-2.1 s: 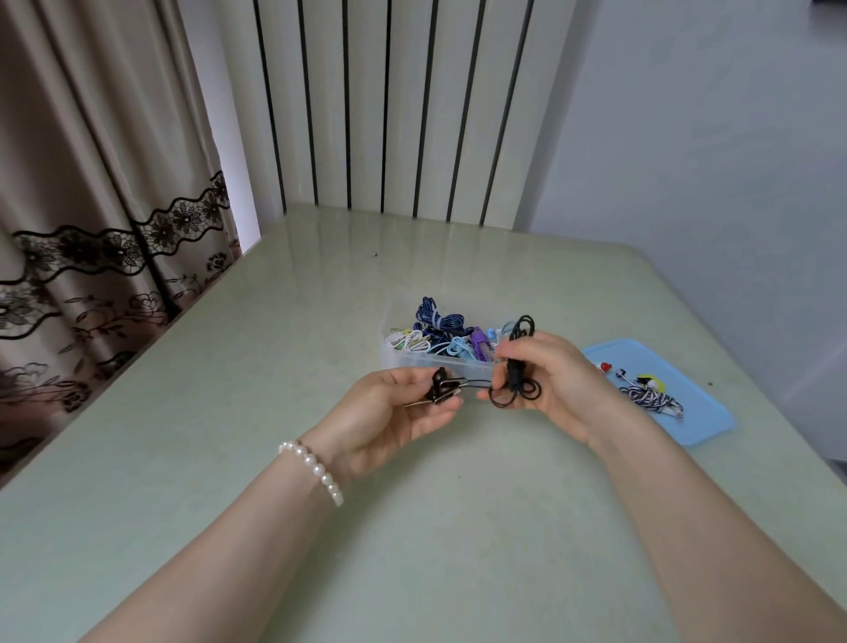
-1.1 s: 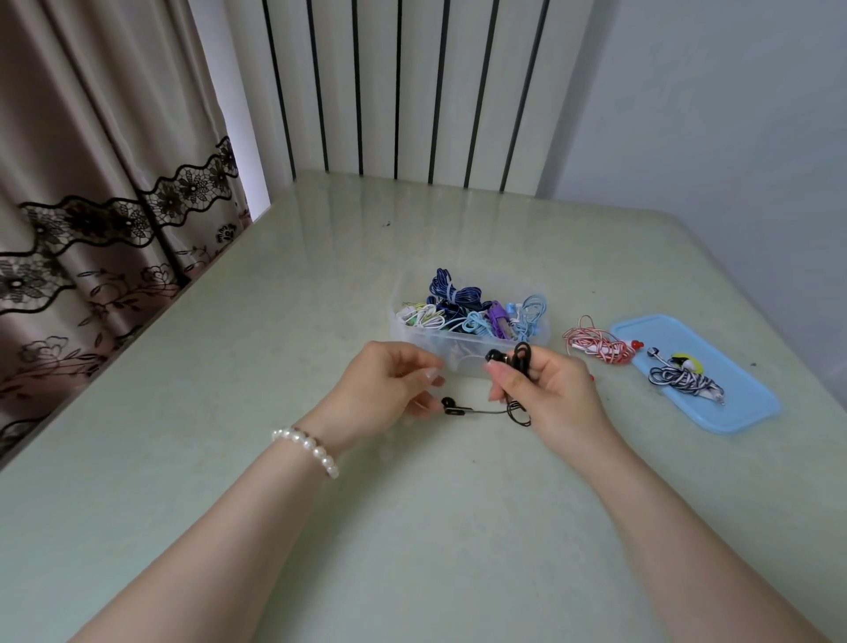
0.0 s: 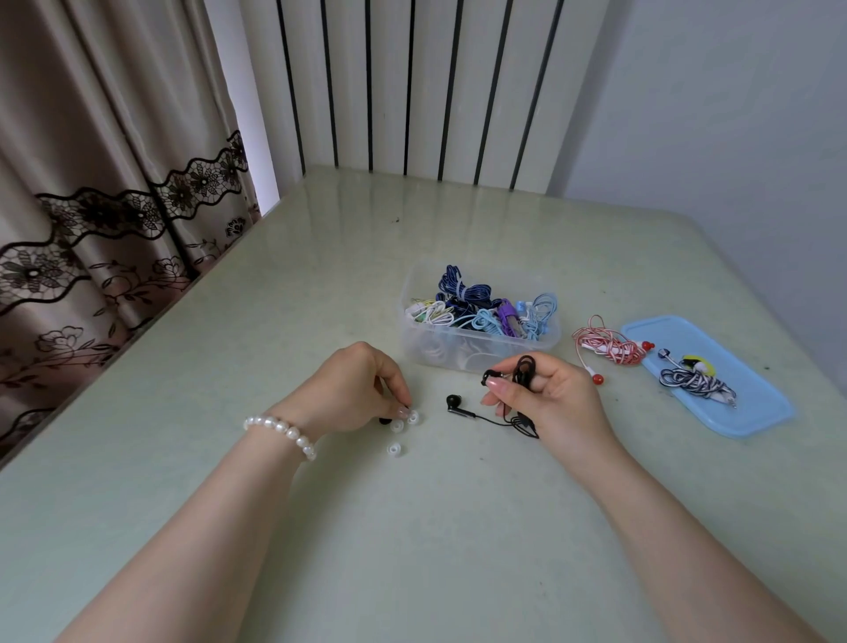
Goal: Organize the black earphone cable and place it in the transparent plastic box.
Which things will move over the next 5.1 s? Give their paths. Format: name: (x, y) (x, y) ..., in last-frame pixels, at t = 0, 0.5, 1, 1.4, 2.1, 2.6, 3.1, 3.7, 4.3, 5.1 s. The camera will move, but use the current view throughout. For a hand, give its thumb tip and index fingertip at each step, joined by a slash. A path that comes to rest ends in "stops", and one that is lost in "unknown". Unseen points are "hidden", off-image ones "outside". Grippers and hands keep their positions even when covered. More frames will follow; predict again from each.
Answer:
black ear tip: hidden hidden (481, 380) (482, 381) (484, 381) (485, 384) (488, 385) (488, 372) (499, 365) (497, 373)
left hand: (407, 412)/(410, 407) (396, 403)/(408, 404) (475, 391)/(482, 375) (478, 400)/(482, 380) (475, 397)/(483, 381) (478, 399)/(483, 384) (484, 398)/(488, 384) (487, 389)/(481, 375) (486, 373)/(492, 361) (497, 380)/(506, 381)
right hand: (488, 384)/(491, 376) (491, 386)/(495, 375) (507, 375)/(498, 370) (510, 384)/(491, 369) (504, 384)/(488, 374) (493, 386)/(489, 382) (491, 384)/(490, 381) (490, 375)/(492, 371) (505, 369)/(502, 361) (503, 376)/(504, 366)

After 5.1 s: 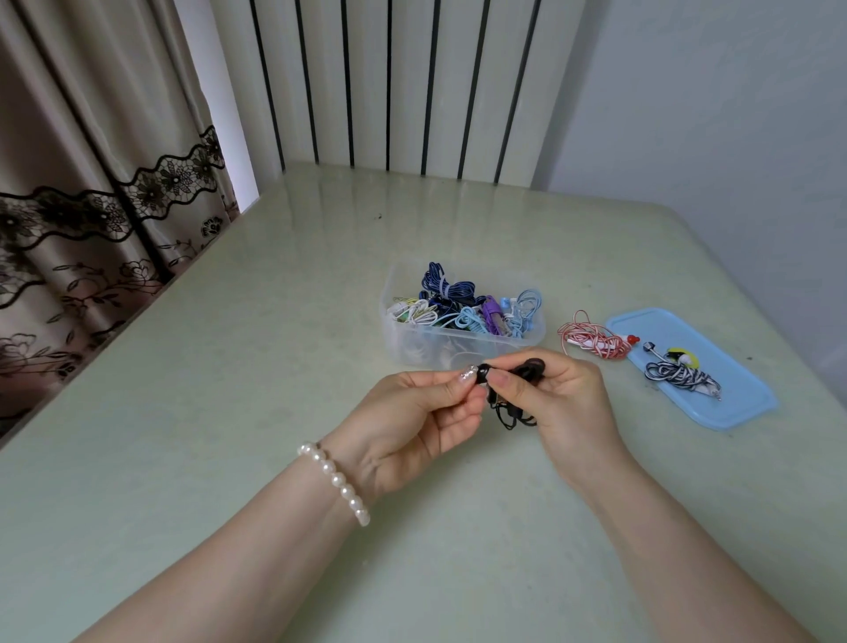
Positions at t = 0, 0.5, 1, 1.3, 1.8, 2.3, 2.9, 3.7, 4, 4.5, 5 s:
black earphones: (511, 394) (507, 404) (508, 409) (502, 420) (503, 412) (518, 413) (524, 426) (521, 410) (483, 408) (496, 422) (505, 422)
black ear tip: (479, 374) (478, 364) (485, 363) (486, 372) (483, 364) (489, 407) (496, 402) hidden hidden hidden hidden
black ear tip: hidden hidden hidden hidden hidden hidden (367, 425) hidden hidden (367, 427) (407, 406)
left hand: (479, 381)/(488, 383) (480, 379)/(482, 363) (466, 372)/(472, 361) (479, 386)/(480, 374) (470, 377)/(472, 360) (464, 434)/(476, 409) (494, 475)/(504, 443) (473, 419)/(471, 411) (451, 390)/(444, 397) (367, 436)/(378, 419) (390, 388)/(389, 377)
right hand: (486, 377)/(486, 367) (491, 375)/(478, 371) (499, 365)/(489, 368) (493, 369)/(486, 380) (494, 364)/(490, 368) (490, 391)/(500, 396) (511, 365)/(527, 356) (473, 414)/(460, 398) (451, 412)/(445, 387) (465, 399)/(461, 362) (485, 376)/(476, 365)

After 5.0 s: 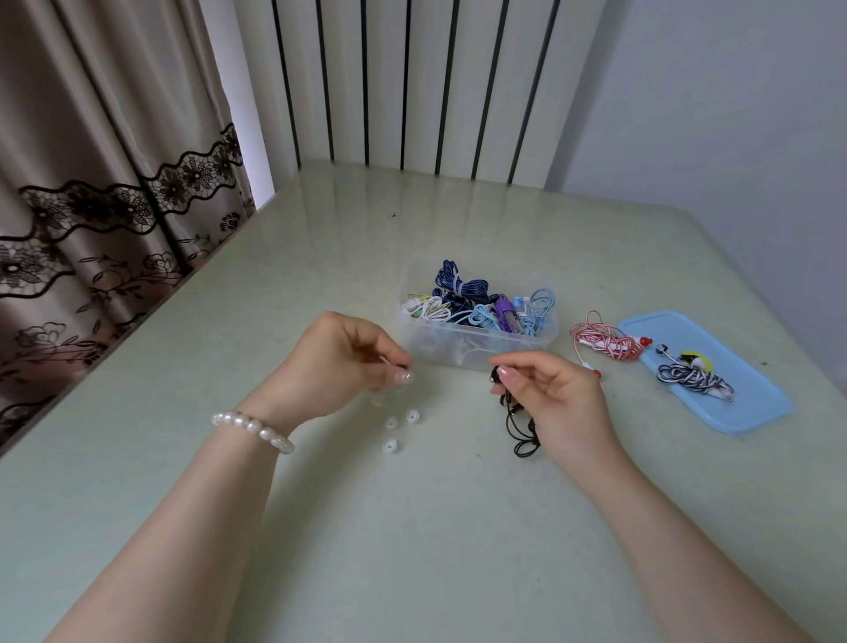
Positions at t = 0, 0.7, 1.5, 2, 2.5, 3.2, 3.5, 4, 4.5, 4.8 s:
black earphones: (517, 418) (510, 406) (505, 405) (506, 405) (510, 414) (515, 421) (513, 414) (512, 399) (501, 227) (469, 275)
black ear tip: (421, 400) (482, 371) (483, 370) (487, 368) (490, 365) (487, 374) (491, 364) (485, 350) (494, 132) (467, 209)
left hand: (404, 381)/(404, 370) (474, 381)/(479, 368) (476, 385)/(478, 369) (483, 383)/(484, 364) (484, 380)/(486, 365) (485, 391)/(495, 376) (480, 380)/(490, 349) (474, 356)/(480, 339) (428, 339)/(437, 339) (427, 353)/(434, 351)
right hand: (498, 372)/(490, 361) (496, 370)/(499, 358) (497, 371)/(489, 357) (508, 370)/(496, 360) (496, 370)/(496, 348) (488, 376)/(487, 364) (500, 370)/(503, 348) (486, 362)/(490, 349) (505, 140)/(512, 132) (476, 217)/(481, 212)

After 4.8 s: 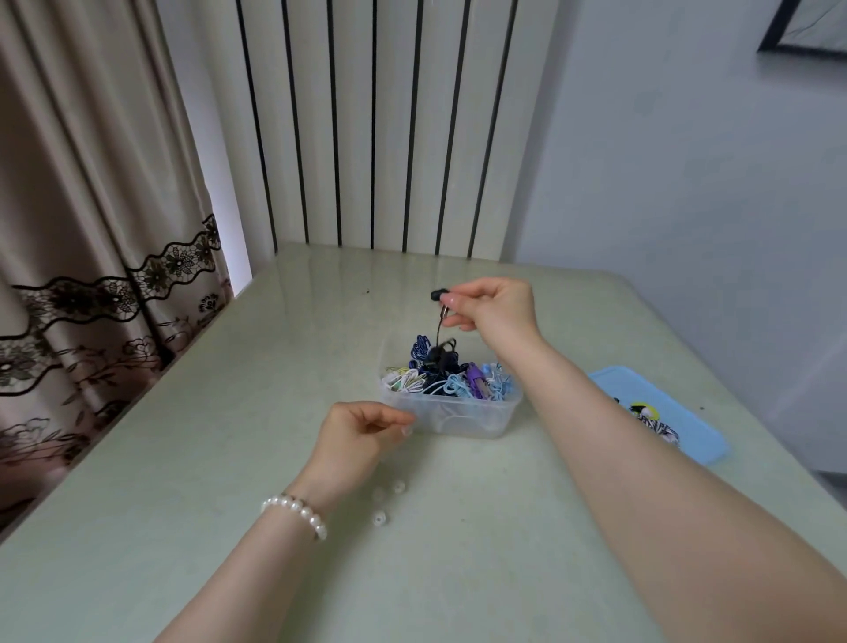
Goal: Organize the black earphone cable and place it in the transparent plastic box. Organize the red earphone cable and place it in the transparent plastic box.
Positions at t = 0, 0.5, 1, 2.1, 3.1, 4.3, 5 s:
black earphones: (442, 355) (425, 378) stops
red and white earphones: (566, 400) (566, 400) (566, 400) (481, 434) (493, 485) (524, 498) (530, 507)
translucent white ear tip: (398, 487) (398, 487) (398, 487) (398, 487) (398, 487) (398, 487) (463, 459)
left hand: (408, 424)/(414, 422) (417, 440)/(427, 440) (438, 446)/(445, 447) (456, 455)/(467, 425) (471, 473)/(466, 466) (379, 458)/(395, 449) (459, 467)/(457, 458)
right hand: (443, 301)/(447, 296) (429, 349)/(437, 364) (569, 396)/(564, 376) (480, 428)/(472, 411) (464, 464)/(448, 442) (502, 426)/(483, 414) (486, 436)/(475, 424)

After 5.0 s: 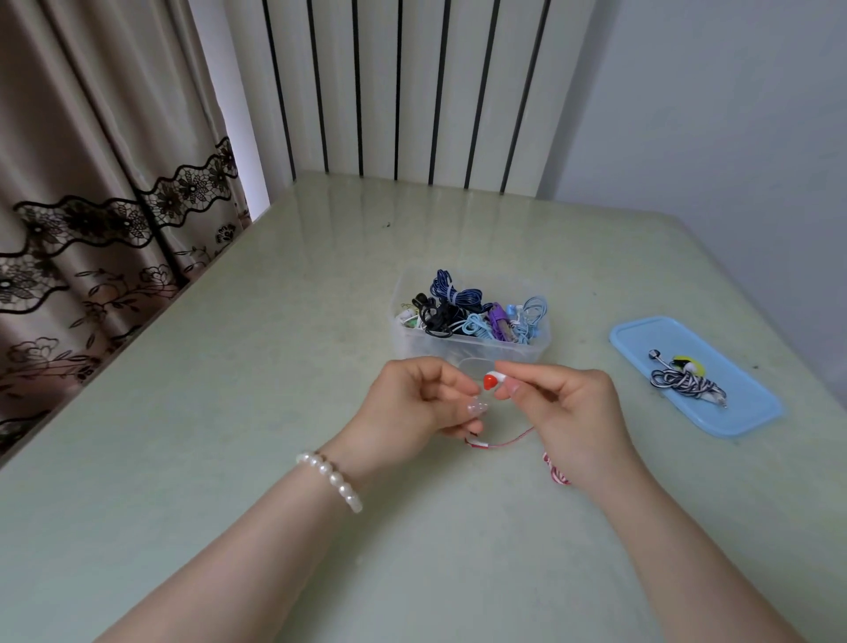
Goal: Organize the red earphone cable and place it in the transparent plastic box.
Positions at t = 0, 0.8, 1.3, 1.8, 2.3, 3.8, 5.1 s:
red and white earphones: (549, 457) (539, 447) (535, 443) (507, 432) (505, 433) (522, 434) (524, 435)
translucent white ear tip: (478, 402) (474, 388) (476, 387) (476, 388) (480, 389) (483, 380) (480, 378)
left hand: (473, 411)/(471, 401) (467, 400)/(473, 384) (466, 397)/(477, 387) (467, 395)/(477, 385) (469, 395)/(484, 387) (468, 394)/(482, 373) (474, 382)/(483, 379)
right hand: (505, 380)/(493, 365) (494, 381)/(484, 367) (493, 384)/(487, 371) (489, 385)/(485, 374) (488, 387)/(486, 379) (489, 382)/(485, 373) (493, 382)/(486, 367)

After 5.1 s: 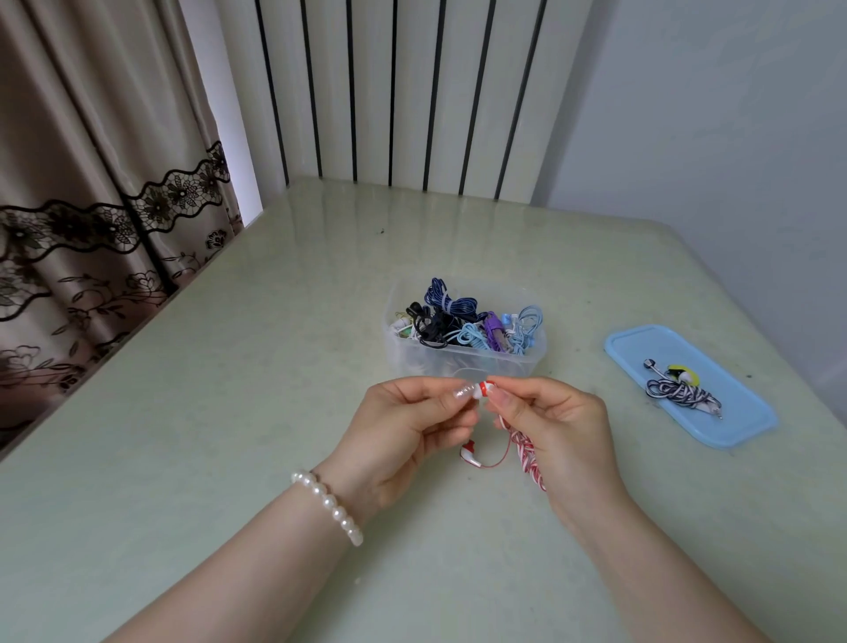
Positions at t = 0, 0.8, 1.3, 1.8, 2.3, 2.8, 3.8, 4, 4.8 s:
red and white earphones: (520, 448) (515, 448) (517, 452) (513, 448) (467, 420) (463, 441) (470, 412) (508, 448) (502, 441)
translucent white ear tip: (476, 391) (477, 396) (476, 402) (477, 399) (438, 388) (415, 414) hidden hidden hidden
translucent white ear tip: hidden hidden hidden hidden hidden (380, 446) (447, 413) (461, 406) (465, 399)
left hand: (470, 395)/(479, 392) (474, 406)/(487, 401) (477, 410)/(485, 412) (472, 402)/(483, 400) (443, 386)/(439, 381) (415, 405)/(413, 405) (445, 426)/(449, 420) (447, 418)/(461, 404) (457, 416)/(469, 402)
right hand: (489, 395)/(482, 380) (485, 396)/(477, 385) (480, 399)/(476, 395) (484, 396)/(479, 391) (442, 471)/(473, 462) (458, 453)/(457, 463) (466, 411)/(459, 410) (483, 399)/(474, 393) (478, 404)/(464, 388)

